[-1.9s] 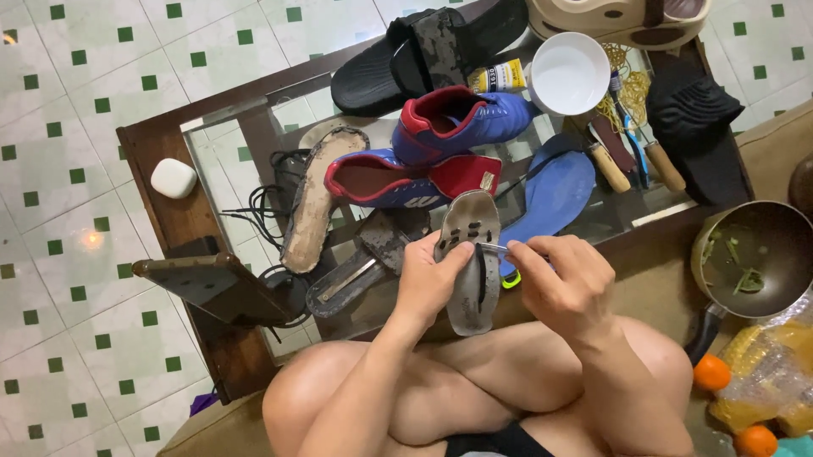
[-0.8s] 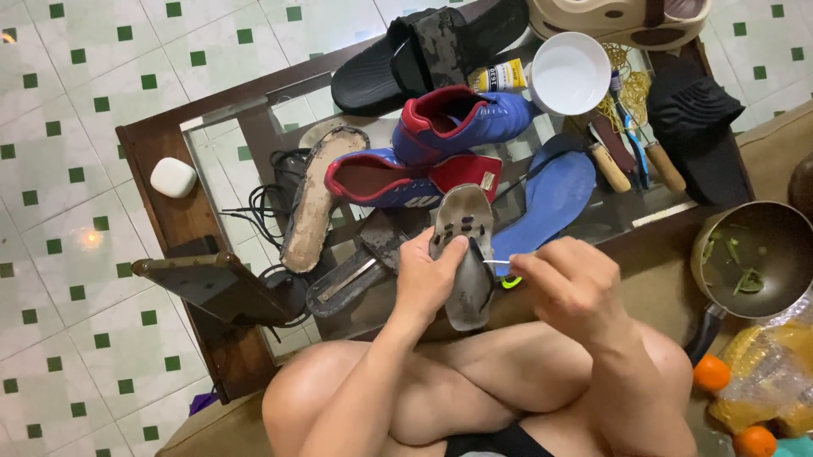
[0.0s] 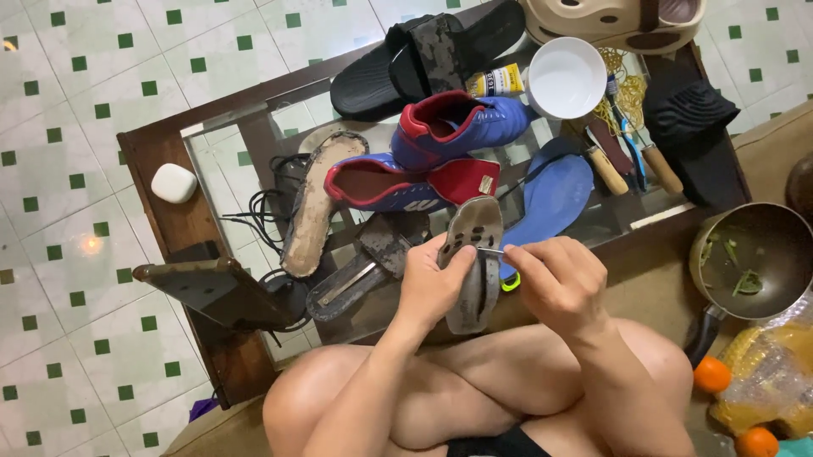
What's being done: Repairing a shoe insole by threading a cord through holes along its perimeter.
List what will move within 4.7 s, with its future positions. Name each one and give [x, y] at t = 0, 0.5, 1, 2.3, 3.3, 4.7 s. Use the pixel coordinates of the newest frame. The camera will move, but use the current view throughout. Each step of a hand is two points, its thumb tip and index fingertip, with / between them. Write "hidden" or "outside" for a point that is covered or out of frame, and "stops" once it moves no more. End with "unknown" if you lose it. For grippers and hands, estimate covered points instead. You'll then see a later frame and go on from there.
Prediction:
gray perforated insole: [473, 265] [465, 263] [465, 255] [470, 250] [459, 253] [456, 247]
metal tweezers: [503, 253] [500, 276] [516, 251] [512, 291] [531, 242] [498, 239]
black flat cord: [483, 282] [477, 283] [479, 273] [486, 270] [476, 271] [473, 264]
left hand: [468, 249]/[473, 238] [461, 244]/[468, 238] [463, 238]/[467, 226] [463, 237]/[470, 239] [455, 239]/[465, 238] [452, 238]/[459, 233]
right hand: [524, 246]/[506, 253] [525, 266]/[506, 279] [529, 248]/[520, 253] [516, 293]/[518, 285] [535, 249]/[536, 241] [504, 238]/[501, 233]

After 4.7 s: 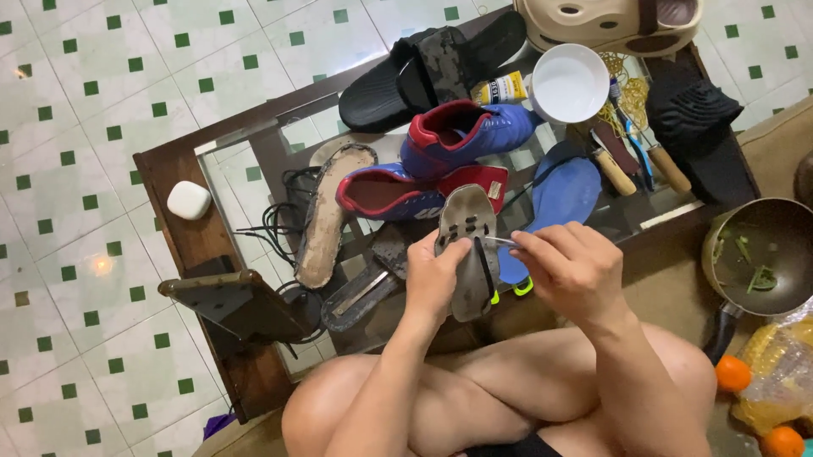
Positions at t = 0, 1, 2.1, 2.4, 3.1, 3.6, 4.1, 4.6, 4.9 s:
metal tweezers: [512, 242] [510, 251] [555, 246] [521, 248] [512, 250] [507, 265] [509, 246] [515, 242] [507, 245]
left hand: [464, 243]/[471, 239] [477, 241]/[480, 246] [455, 229]/[466, 232] [475, 228]/[481, 248] [479, 235]/[480, 252] [461, 224]/[469, 242] [468, 237]/[474, 251] [469, 235]/[476, 250] [475, 234]/[480, 250]
right hand: [518, 241]/[515, 236] [522, 245]/[513, 252] [561, 247]/[564, 245] [530, 244]/[521, 242] [523, 242]/[514, 247] [521, 253]/[512, 262] [523, 240]/[513, 243] [538, 235]/[519, 241] [528, 241]/[510, 242]

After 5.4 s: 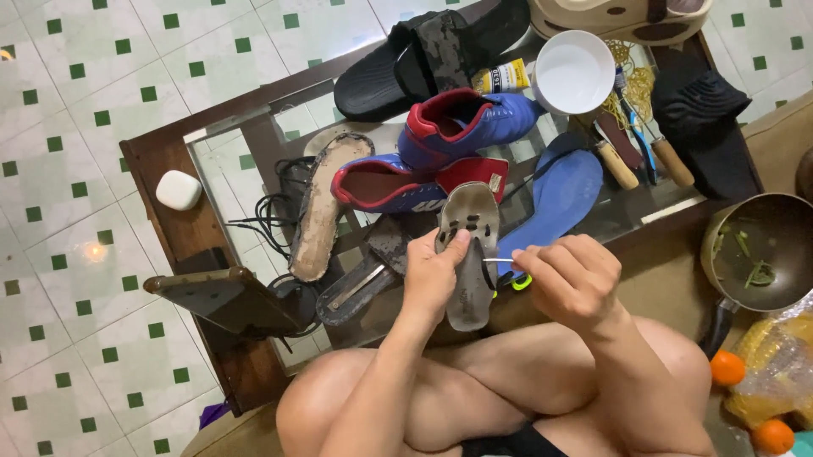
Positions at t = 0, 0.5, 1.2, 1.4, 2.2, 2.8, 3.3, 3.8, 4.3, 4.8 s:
gray perforated insole: [469, 255] [463, 247] [471, 254] [474, 256] [467, 250] [474, 258] [461, 293] [464, 297] [455, 297] [469, 286]
metal tweezers: [511, 260] [523, 237] [514, 239] [505, 241] [514, 252] [533, 248] [523, 239] [546, 257] [544, 255] [527, 281]
black flat cord: [488, 272] [505, 243] [498, 264] [497, 263] [498, 262] [510, 264] [469, 274] [501, 264] [493, 272] [486, 277]
left hand: [466, 230]/[473, 247] [462, 220]/[470, 238] [468, 232]/[475, 248] [470, 236]/[475, 246] [461, 229]/[468, 241] [475, 243]/[477, 244] [464, 263]/[475, 259] [473, 263]/[482, 262] [464, 261]/[471, 260] [480, 261]/[477, 250]
right hand: [536, 249]/[518, 259] [541, 231]/[527, 236] [525, 236]/[520, 236] [516, 238]/[512, 237] [534, 237]/[517, 248] [571, 248]/[536, 245] [510, 271]/[504, 250] [503, 266]/[507, 259] [504, 272]/[500, 269] [507, 253]/[505, 252]

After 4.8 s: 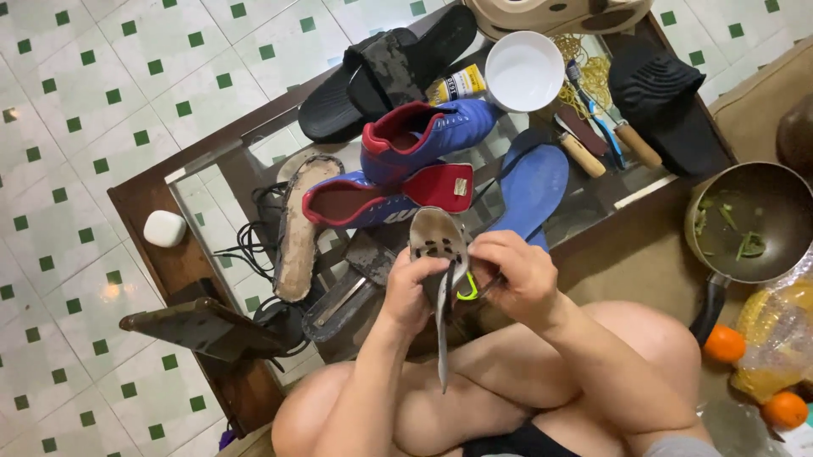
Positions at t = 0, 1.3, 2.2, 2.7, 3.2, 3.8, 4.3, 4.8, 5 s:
gray perforated insole: [442, 289] [450, 274] [440, 264] [431, 256] [447, 266] [447, 268] [418, 249] [398, 238] [393, 234]
metal tweezers: [490, 279] [476, 247] [476, 263] [492, 242] [474, 247] [468, 256] [493, 239] [466, 307] [474, 311]
black flat cord: [457, 279] [470, 265] [455, 263] [461, 250] [472, 260] [471, 266] [446, 246] [447, 260] [450, 265]
left hand: [449, 264]/[446, 254] [448, 243]/[450, 237] [437, 231]/[446, 247] [421, 230]/[429, 240] [440, 247]/[447, 251] [444, 246]/[449, 244] [411, 228]/[412, 217] [390, 223]/[393, 215] [379, 224]/[381, 216]
right hand: [469, 255]/[466, 254] [481, 241]/[476, 239] [494, 259]/[480, 257] [503, 234]/[493, 238] [487, 240]/[477, 241] [482, 240]/[472, 251] [496, 235]/[497, 238] [469, 310]/[475, 304] [475, 314]/[484, 308]

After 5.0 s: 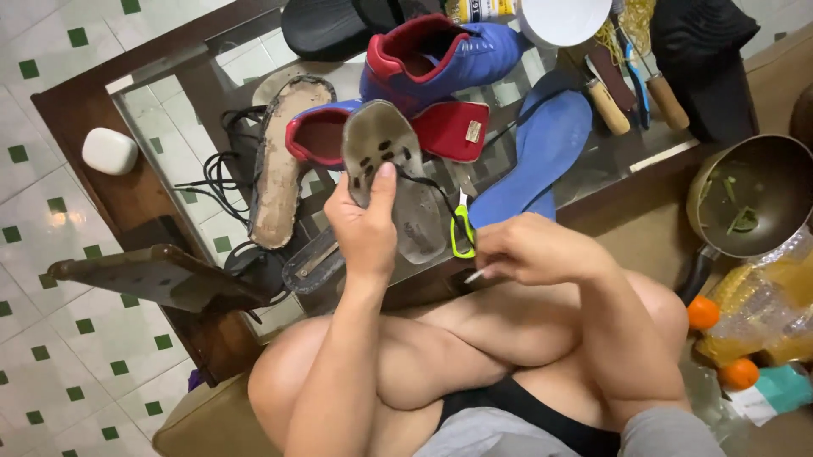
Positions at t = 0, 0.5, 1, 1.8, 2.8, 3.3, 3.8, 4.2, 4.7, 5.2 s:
gray perforated insole: [399, 182] [365, 176] [384, 183] [385, 182] [407, 187] [452, 207] [455, 214] [459, 213] [458, 214] [465, 249]
metal tweezers: [480, 273] [636, 223] [768, 225] [505, 190] [524, 185] [479, 248] [475, 232] [477, 225] [477, 215] [549, 226]
black flat cord: [457, 221] [517, 193] [584, 193] [464, 195] [466, 196] [470, 220] [468, 231] [472, 232] [469, 232] [474, 287]
left hand: [384, 168]/[386, 159] [349, 159]/[345, 150] [368, 164]/[372, 161] [378, 163]/[366, 150] [398, 183]/[396, 159] [445, 201]/[446, 184] [449, 205]/[456, 190] [448, 209]/[467, 198] [439, 210]/[471, 195] [469, 229]/[467, 229]
right hand: [481, 276]/[491, 271] [690, 258]/[684, 261] [758, 258]/[758, 261] [507, 194]/[514, 190] [525, 183]/[525, 193] [482, 254]/[484, 260] [477, 236]/[483, 248] [482, 233]/[486, 240] [478, 226]/[475, 226] [553, 228]/[545, 221]

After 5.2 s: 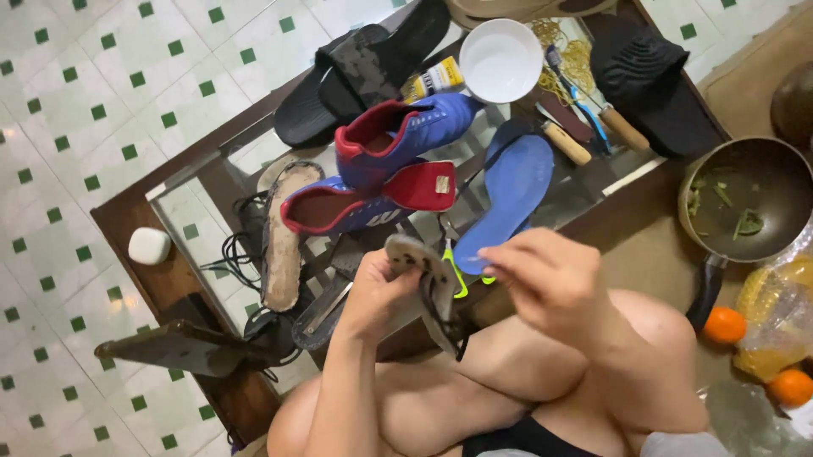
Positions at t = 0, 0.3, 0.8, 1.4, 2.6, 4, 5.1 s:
gray perforated insole: [429, 289] [417, 300] [409, 303] [409, 302] [410, 303] [412, 301] [425, 301]
metal tweezers: [484, 261] [472, 287] [457, 290] [453, 289] [459, 285] [479, 265] [456, 275]
black flat cord: [442, 322] [447, 272] [443, 262] [443, 265] [448, 260] [451, 268] [449, 269]
left hand: [430, 272]/[429, 272] [438, 300]/[434, 299] [419, 295]/[421, 293] [424, 292]/[422, 290] [439, 302]/[428, 303] [442, 299]/[429, 301] [451, 298]/[442, 297]
right hand: [487, 263]/[480, 257] [478, 289]/[470, 286] [464, 298]/[452, 294] [455, 293]/[452, 295] [468, 295]/[460, 293] [484, 270]/[481, 273] [459, 277]/[460, 282]

